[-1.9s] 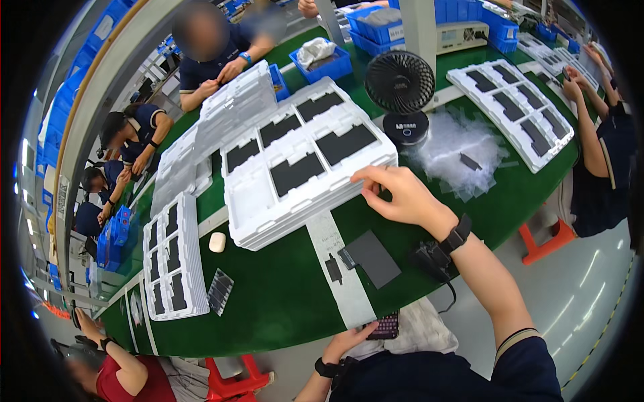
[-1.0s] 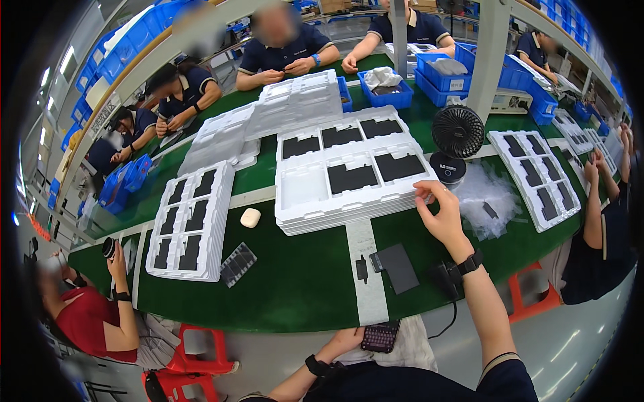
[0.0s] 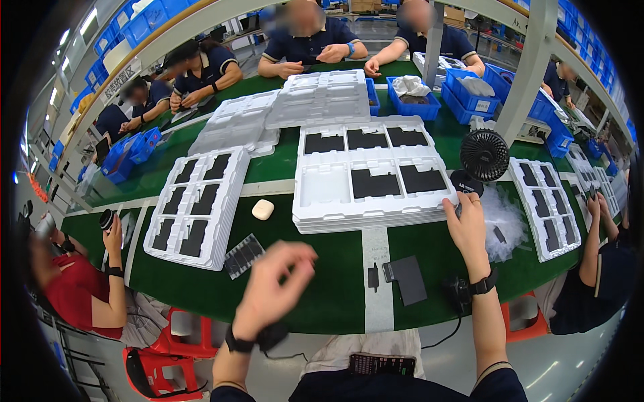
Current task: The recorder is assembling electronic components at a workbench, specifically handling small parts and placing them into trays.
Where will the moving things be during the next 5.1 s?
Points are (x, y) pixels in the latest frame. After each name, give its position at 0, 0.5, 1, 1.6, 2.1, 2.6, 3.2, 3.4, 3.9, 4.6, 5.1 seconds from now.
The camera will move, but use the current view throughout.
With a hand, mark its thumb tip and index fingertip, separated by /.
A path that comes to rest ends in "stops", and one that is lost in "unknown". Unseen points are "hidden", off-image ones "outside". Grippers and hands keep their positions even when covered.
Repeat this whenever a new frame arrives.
white tray with five black parts: (370, 164) (370, 160) (330, 157) (181, 209) stops
thick stack of filled white trays: (374, 220) (374, 220) (374, 220) (374, 220) (374, 220) (366, 169) (366, 168) (367, 166) (369, 159) (371, 156) (371, 150)
left hand: (309, 266)/(311, 255) (294, 207)/(289, 214) (229, 209)/(242, 193) (143, 273)/(148, 267) (249, 229)/(248, 221) (302, 199)/(286, 212) (298, 201)/(286, 215) (299, 199)/(288, 215) (298, 184)/(297, 201) (290, 181)/(294, 185) (287, 174)/(292, 178)
right hand: (447, 201)/(456, 197) (449, 180)/(454, 182) (446, 194)/(444, 192) (448, 205)/(454, 200) (440, 198)/(452, 204) (435, 195)/(448, 201) (438, 192)/(448, 198) (450, 184)/(453, 190) (470, 190)/(463, 186) (465, 188)/(451, 199) (449, 172)/(440, 171)

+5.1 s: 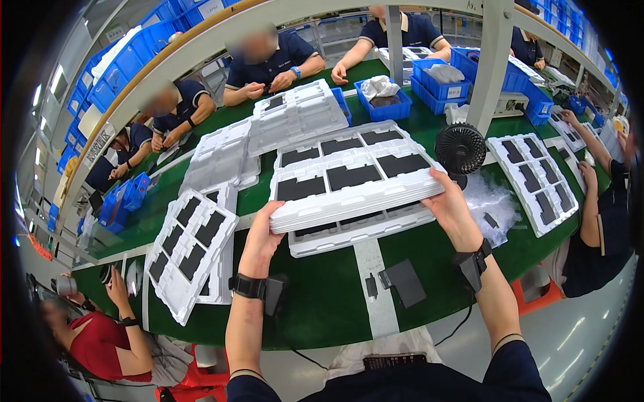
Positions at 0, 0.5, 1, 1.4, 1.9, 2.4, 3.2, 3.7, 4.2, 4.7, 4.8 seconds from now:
thick stack of filled white trays: (350, 166) (324, 174) (331, 119) (345, 114) (347, 111) (344, 109) (423, 43) stops
thin stack of filled white trays: (360, 227) (360, 227) (360, 227) (360, 227) (360, 227) (346, 198) (353, 189) (332, 169) (327, 118) (334, 105) (334, 105)
left hand: (278, 200)/(283, 202) (240, 231)/(244, 230) (264, 147)/(269, 148) (284, 137)/(283, 146) (279, 215)/(265, 231) (288, 239)/(274, 252) (291, 230)/(294, 220) (255, 231)/(258, 214) (275, 155)/(280, 155) (294, 145)/(296, 148) (291, 146)/(296, 147)
right hand: (432, 170)/(424, 169) (424, 188)/(412, 181) (397, 133)/(397, 132) (399, 130)/(401, 132) (401, 116)/(397, 122) (392, 118)/(388, 126) (427, 215)/(431, 215) (444, 184)/(423, 181) (409, 225)/(407, 207) (408, 232)/(407, 213) (409, 231)/(408, 214)

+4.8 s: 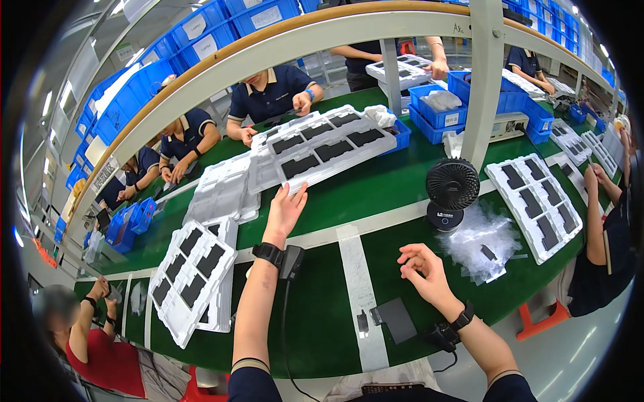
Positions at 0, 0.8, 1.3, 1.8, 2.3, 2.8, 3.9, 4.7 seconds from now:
white tray with five black parts: (188, 278) (189, 275) (183, 275) (293, 254) (347, 241) stops
smartphone: (392, 388) (392, 388) (392, 388) (392, 388) (392, 388) (392, 388) (395, 388) (370, 378)
left hand: (286, 183)/(293, 183) (173, 325)/(167, 338) (156, 333)/(161, 326) (220, 303)/(227, 293) (287, 279)/(283, 290) (345, 400)/(339, 399) (368, 388)/(373, 385) (351, 367)/(352, 361)
right hand: (402, 268)/(401, 251) (402, 260)/(399, 254) (405, 255)/(402, 249) (428, 238)/(423, 229) (417, 249)/(418, 234) (417, 243)/(419, 231) (411, 245)/(413, 233) (421, 238)/(421, 226)

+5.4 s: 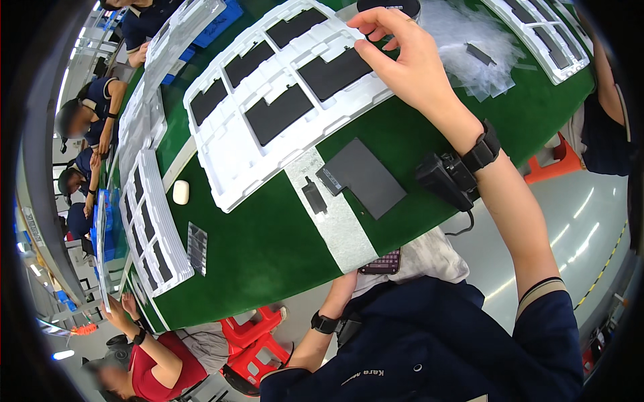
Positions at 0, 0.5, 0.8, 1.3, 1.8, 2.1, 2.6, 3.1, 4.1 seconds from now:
left hand: (347, 256)/(348, 247) (352, 254)/(350, 244) (361, 249)/(353, 237) (369, 248)/(361, 236) (371, 250)/(362, 236) (379, 249)/(367, 234) (379, 252)/(369, 237) (380, 252)/(374, 239) (372, 257)/(368, 245)

